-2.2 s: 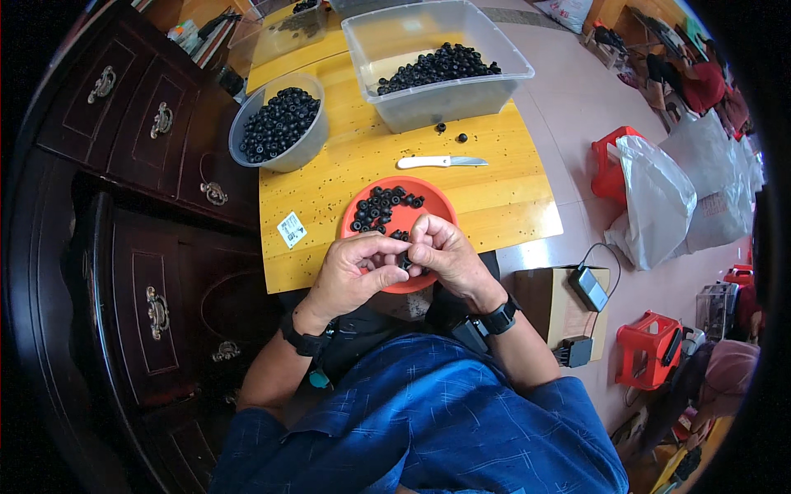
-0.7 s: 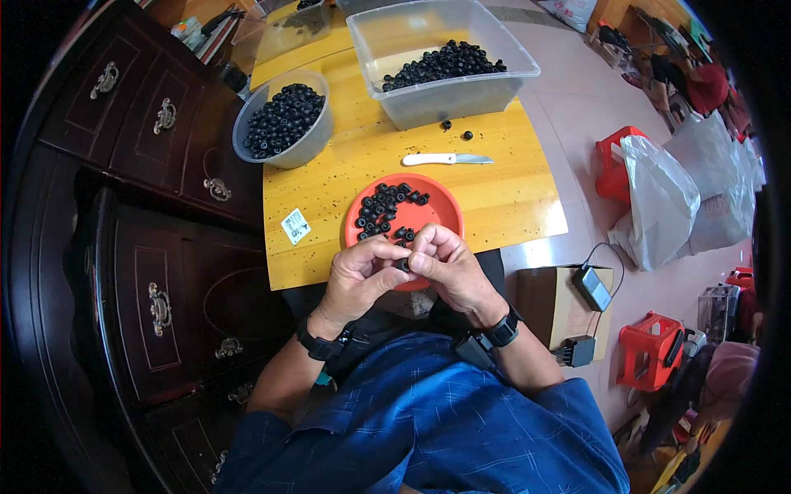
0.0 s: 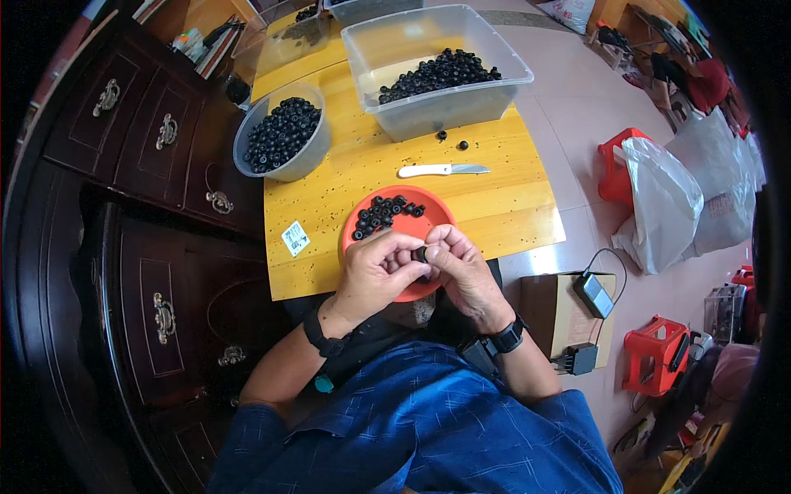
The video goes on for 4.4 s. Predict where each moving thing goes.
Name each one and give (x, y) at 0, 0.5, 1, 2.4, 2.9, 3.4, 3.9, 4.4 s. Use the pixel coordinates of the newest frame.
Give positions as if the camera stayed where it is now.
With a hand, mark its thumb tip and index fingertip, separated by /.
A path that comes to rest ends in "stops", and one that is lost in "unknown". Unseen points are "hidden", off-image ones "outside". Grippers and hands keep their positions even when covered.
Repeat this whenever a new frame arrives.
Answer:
small white-handled knife: (442, 169) (445, 170) (429, 165) (379, 273) (372, 277) (368, 258) stops
small black plastic cap: (420, 254) (483, 235) (476, 227) hidden (395, 261) stops
left hand: (423, 266)/(421, 249) (440, 176)/(434, 167) (424, 170)/(418, 163) (396, 281)/(397, 263) (392, 272)/(383, 264) (381, 268)/(371, 264) (403, 275)/(377, 261) (402, 272)/(375, 263)
right hand: (431, 247)/(430, 243) (495, 230)/(484, 222) (485, 230)/(475, 219) (407, 265)/(398, 255) (410, 258)/(398, 251) (410, 254)/(399, 249) stops

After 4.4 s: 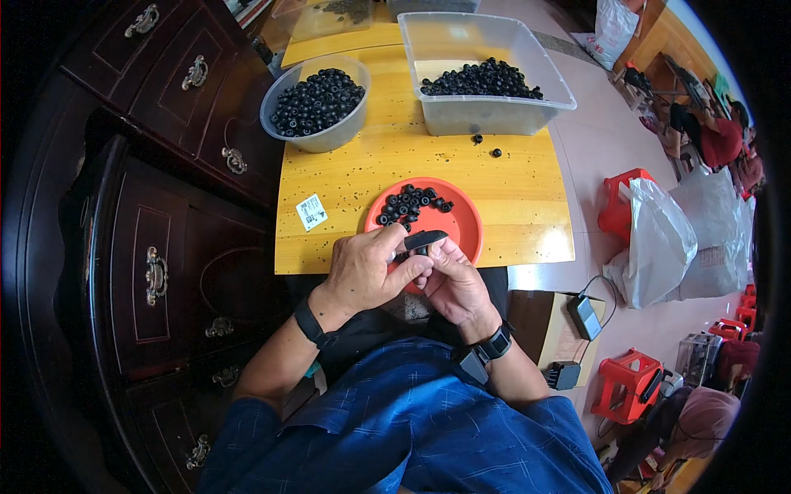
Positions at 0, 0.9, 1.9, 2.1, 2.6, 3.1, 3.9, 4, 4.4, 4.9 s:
small white-handled knife: (407, 245) (398, 244) (308, 101) (343, 166) (367, 218) (366, 218) (364, 221) (362, 221) (387, 232) (415, 245)
handful of black plastic caps: hidden hidden hidden hidden hidden (418, 273) (436, 255) (438, 253) (447, 244) (436, 258)
left hand: (431, 262)/(401, 250) (421, 257)/(406, 247) (329, 115)/(314, 106) (350, 177)/(337, 159) (378, 230)/(369, 222) (375, 228)/(366, 222) (375, 232)/(364, 228) (374, 233)/(362, 226) (395, 246)/(388, 231) (419, 255)/(416, 236)
right hand: (436, 243)/(430, 244) (433, 243)/(427, 241) (407, 275)/(410, 245) (399, 280)/(400, 250) (412, 282)/(411, 253) (416, 289)/(421, 265) (423, 230)/(436, 231) (433, 216)/(439, 226) (466, 215)/(435, 209) (440, 230)/(415, 223)

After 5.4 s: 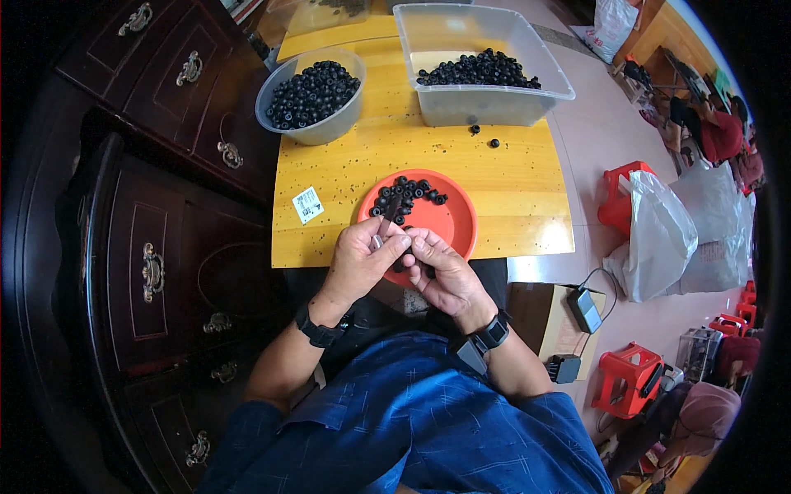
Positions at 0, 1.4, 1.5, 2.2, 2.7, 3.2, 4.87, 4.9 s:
small white-handled knife: (384, 227) (379, 234) (387, 235) (393, 242) (392, 241) (391, 243) (383, 230) (382, 231)
left hand: (405, 240)/(407, 239) (392, 246)/(384, 236) (393, 246)/(386, 241) (413, 258)/(389, 247) (413, 257)/(387, 247) (407, 255)/(388, 249) (402, 251)/(406, 246) (401, 249)/(406, 244)

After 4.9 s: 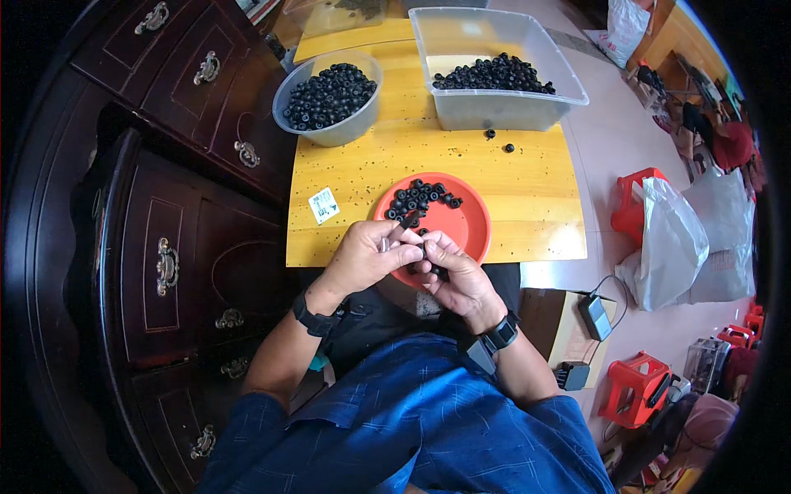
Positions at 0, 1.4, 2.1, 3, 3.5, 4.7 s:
small white-handled knife: (397, 232) (405, 228) (415, 242) (405, 227) (324, 111) (415, 240)
left hand: (415, 251)/(420, 246) (418, 247)/(410, 247) (434, 258)/(407, 247) (422, 245)/(427, 238) (352, 121)/(337, 117) (419, 244)/(419, 238)
right hand: (431, 241)/(425, 242) (438, 240)/(429, 241) (442, 240)/(431, 238) (438, 237)/(436, 242) (449, 225)/(425, 221) (438, 236)/(426, 236)

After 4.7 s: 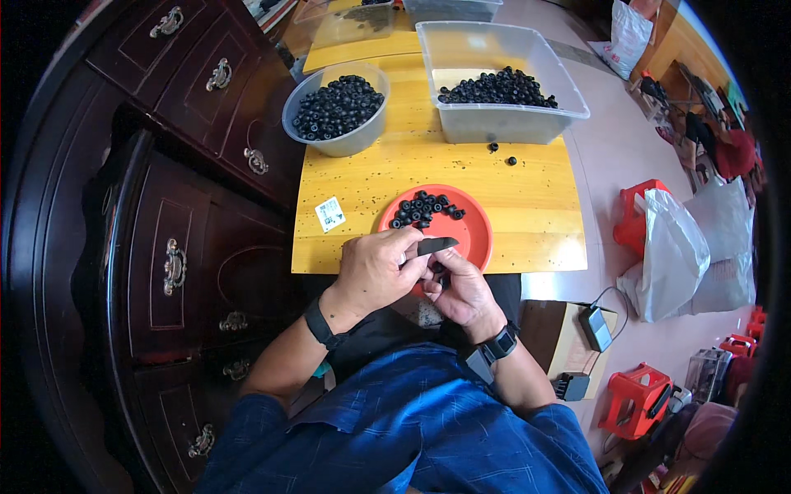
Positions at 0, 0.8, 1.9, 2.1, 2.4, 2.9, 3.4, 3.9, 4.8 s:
small white-handled knife: (418, 249) (420, 253) (408, 239) (415, 245) (417, 247) (419, 245) (422, 248) (395, 181) (423, 246)
left hand: (422, 253)/(421, 247) (427, 257)/(428, 245) (427, 260)/(412, 247) (435, 265)/(418, 240) (438, 264)/(419, 244) (439, 262)/(413, 249) (436, 260)/(411, 253) (397, 197)/(382, 188) (431, 257)/(428, 239)

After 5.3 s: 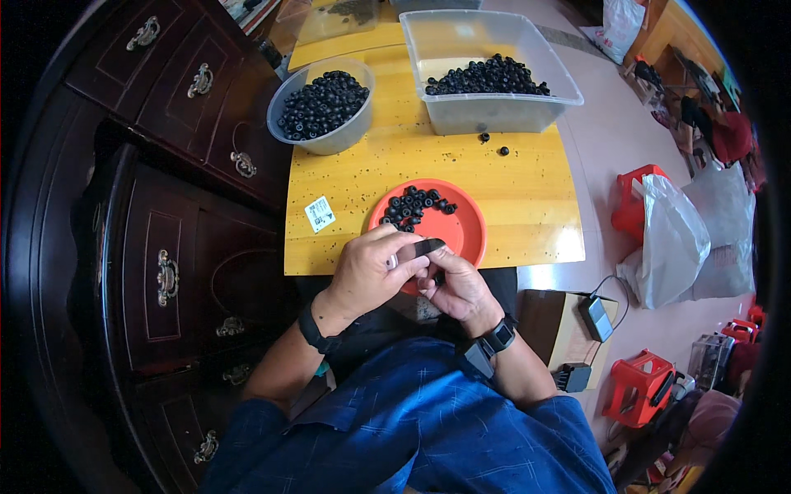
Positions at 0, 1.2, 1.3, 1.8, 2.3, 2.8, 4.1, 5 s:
small white-handled knife: (409, 252) (404, 240) (407, 242) (410, 252) (403, 245) (318, 122) (394, 235) (408, 244)
small black plastic cap: hidden hidden hidden hidden hidden (438, 275) (424, 253) (424, 250)
left hand: (415, 257)/(418, 241) (415, 251)/(410, 242) (422, 258)/(412, 243) (427, 264)/(398, 259) (412, 261)/(416, 242) (349, 136)/(330, 117) (410, 249)/(407, 249) (434, 260)/(408, 248)
right hand: (429, 246)/(416, 244) (437, 235)/(428, 245) (433, 235)/(423, 243) (433, 238)/(424, 243) (430, 239)/(424, 247) (442, 235)/(423, 237) (437, 244)/(427, 243) (438, 240)/(434, 244)

